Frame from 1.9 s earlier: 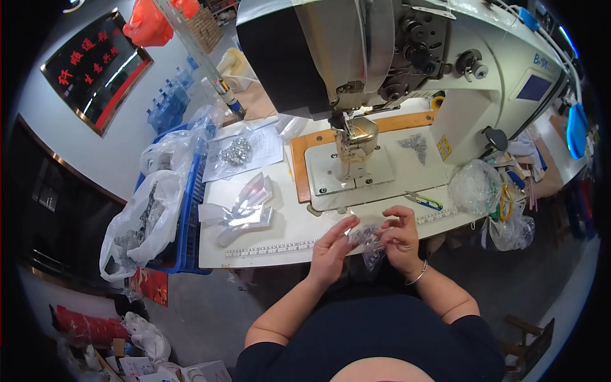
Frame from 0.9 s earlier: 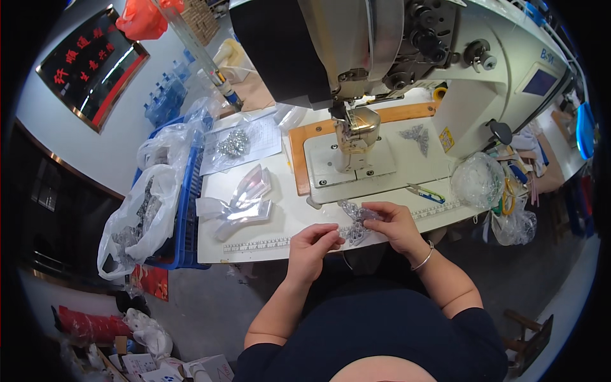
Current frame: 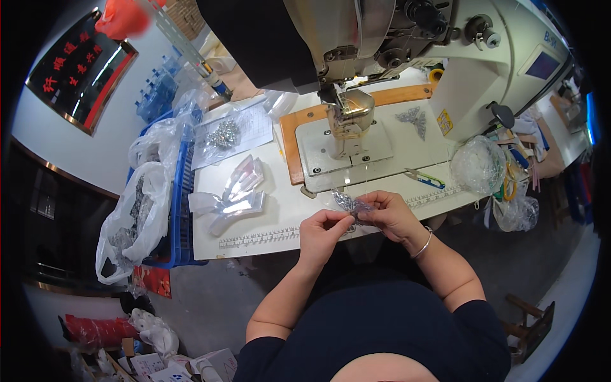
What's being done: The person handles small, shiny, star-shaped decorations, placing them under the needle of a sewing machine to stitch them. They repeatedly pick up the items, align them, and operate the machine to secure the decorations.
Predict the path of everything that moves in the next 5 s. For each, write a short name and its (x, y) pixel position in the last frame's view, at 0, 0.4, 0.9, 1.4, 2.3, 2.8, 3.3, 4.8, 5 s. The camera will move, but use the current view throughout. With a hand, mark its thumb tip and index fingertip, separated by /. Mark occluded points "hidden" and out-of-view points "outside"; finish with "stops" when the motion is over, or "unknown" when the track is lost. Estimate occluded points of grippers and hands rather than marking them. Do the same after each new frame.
silver rhinestone decoration with clear plastic strip: (351, 210) (353, 211) (354, 210) (353, 216) (344, 215) (345, 215) (346, 220) (343, 217) (337, 216)
left hand: (349, 219)/(347, 215) (351, 221)/(348, 219) (353, 220)/(347, 219) (352, 222)/(349, 216) (347, 220)/(340, 219) (346, 221)/(339, 215) (348, 226)/(344, 212) (342, 223)/(338, 211) (341, 216)/(335, 208)
right hand: (362, 215)/(357, 203) (364, 215)/(358, 204) (366, 215)/(361, 204) (368, 217)/(361, 206) (361, 213)/(364, 209) (357, 219)/(364, 217) (358, 219)/(362, 199) (359, 220)/(364, 220) (357, 223)/(356, 219)

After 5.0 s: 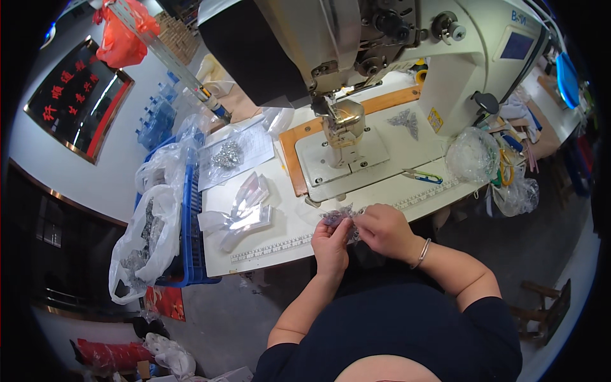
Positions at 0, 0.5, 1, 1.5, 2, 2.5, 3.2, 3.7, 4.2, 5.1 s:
silver rhinestone decoration with clear plastic strip: (342, 221) (346, 217) (350, 204) (355, 222) (350, 228) (358, 223) (354, 220) (354, 208) stops
left hand: (346, 221)/(340, 214) (344, 220)/(333, 209) (343, 238)/(349, 212) (346, 229)/(346, 221) (343, 234)/(341, 224) (354, 229)/(353, 222) (343, 228)/(340, 215) (351, 221)/(346, 199) (351, 216)/(346, 206) (353, 216)/(348, 207)
right hand: (361, 225)/(360, 221) (357, 223)/(355, 214) (376, 224)/(364, 217) (370, 227)/(378, 196) (390, 229)/(362, 228) (367, 225)/(366, 220) (362, 220)/(364, 217) (360, 209)/(368, 208) (370, 183)/(365, 200) (366, 208)/(366, 207)

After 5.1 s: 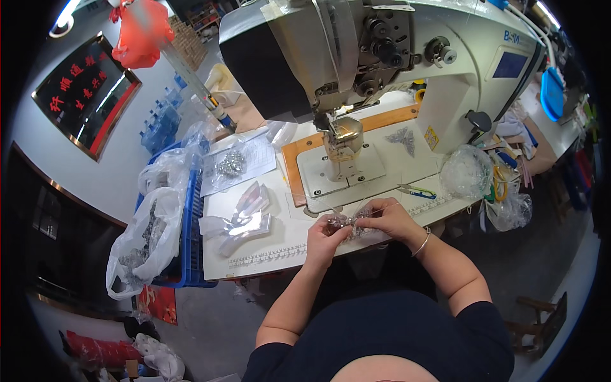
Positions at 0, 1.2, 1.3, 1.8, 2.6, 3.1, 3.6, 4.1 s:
left hand: (348, 228)/(344, 219) (342, 231)/(338, 224) (342, 232)/(339, 225) (344, 234)/(339, 226) (342, 224)/(338, 206) (338, 222)/(336, 209) (335, 223)/(344, 210) (330, 223)/(344, 209)
right hand: (360, 220)/(361, 219) (359, 226)/(358, 222) (358, 226)/(358, 222) (359, 226)/(359, 223) (358, 218)/(359, 214) (373, 206)/(378, 189) (347, 219)/(349, 209) (349, 217)/(352, 210)

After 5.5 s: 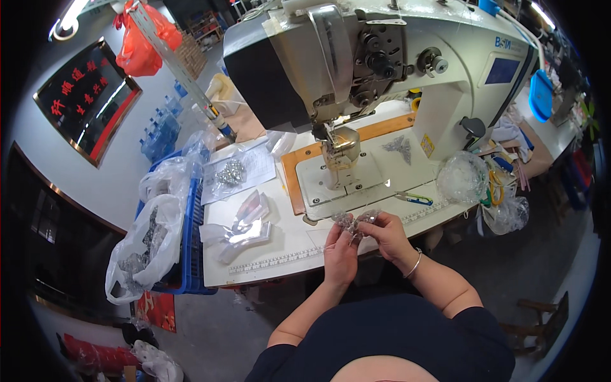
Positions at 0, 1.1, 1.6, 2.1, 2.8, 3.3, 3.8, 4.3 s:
silver rhinestone decoration with clear plastic strip: (354, 224) (358, 246) (356, 252) (353, 258) (353, 257) (349, 258) (347, 252) (348, 247)
left hand: (344, 233)/(343, 216) (347, 264)/(345, 263) (347, 267)/(347, 266) (343, 269)/(343, 269) (340, 269)/(340, 267) (337, 271)/(334, 276) (335, 266)/(331, 270) (337, 259)/(338, 259)
right hand: (362, 226)/(361, 219) (375, 260)/(368, 256) (371, 263)/(365, 260) (369, 262)/(362, 261) (376, 261)/(370, 259) (368, 261)/(375, 257) (366, 255)/(378, 260) (367, 252)/(372, 252)

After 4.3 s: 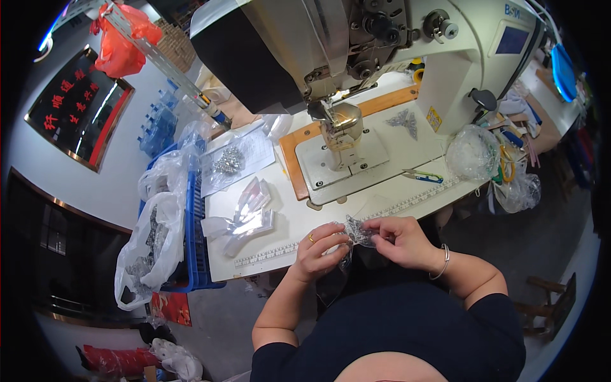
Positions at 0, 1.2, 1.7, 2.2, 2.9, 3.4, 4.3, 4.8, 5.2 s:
silver rhinestone decoration with clear plastic strip: (356, 233) (354, 226) (347, 216) (350, 224) (357, 228) (358, 229) (353, 229) (350, 229) (347, 229)
left hand: (345, 247)/(346, 247) (347, 235)/(347, 214) (347, 225)/(337, 204) (352, 238)/(344, 208) (353, 237)/(355, 214) (354, 237)/(357, 216) (359, 243)/(353, 219) (355, 236)/(350, 221) (346, 235)/(342, 221)
right hand: (376, 238)/(381, 238) (376, 221)/(376, 221) (374, 210)/(381, 193) (367, 227)/(369, 223) (376, 229)/(373, 228) (373, 232)/(378, 231) (369, 230)/(374, 231) (374, 233)/(379, 224) (383, 237)/(380, 218)

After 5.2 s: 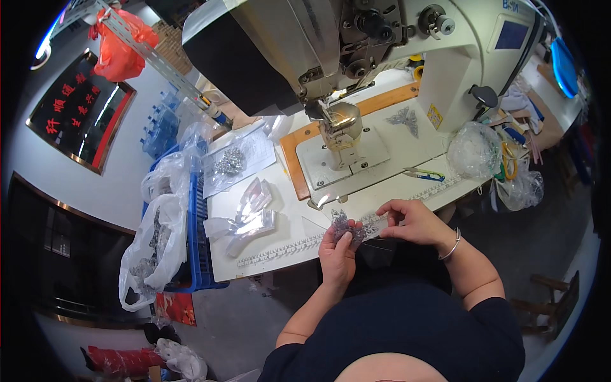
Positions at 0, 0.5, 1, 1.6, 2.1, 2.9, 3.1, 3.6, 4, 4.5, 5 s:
silver rhinestone decoration with clear plastic strip: (348, 228) (347, 228) (344, 227) (347, 231) (347, 229) (348, 230) (346, 229) (350, 229) (349, 221) (339, 216) (357, 215)
left hand: (348, 234)/(343, 221) (344, 234)/(339, 220) (343, 233)/(337, 219) (339, 235)/(344, 219) (349, 240)/(346, 225) (347, 237)/(344, 230) (345, 239)/(343, 228) (330, 216)/(352, 216) (345, 225)/(343, 214) (336, 223)/(329, 214) (362, 224)/(351, 215)
right hand: (384, 237)/(382, 217) (383, 237)/(380, 218) (383, 232)/(382, 212) (360, 233)/(362, 225) (363, 234)/(360, 226) (361, 240)/(362, 232) (359, 243)/(360, 234) (376, 221)/(369, 225) (375, 205)/(366, 203) (362, 228)/(353, 213) (367, 214)/(368, 207)

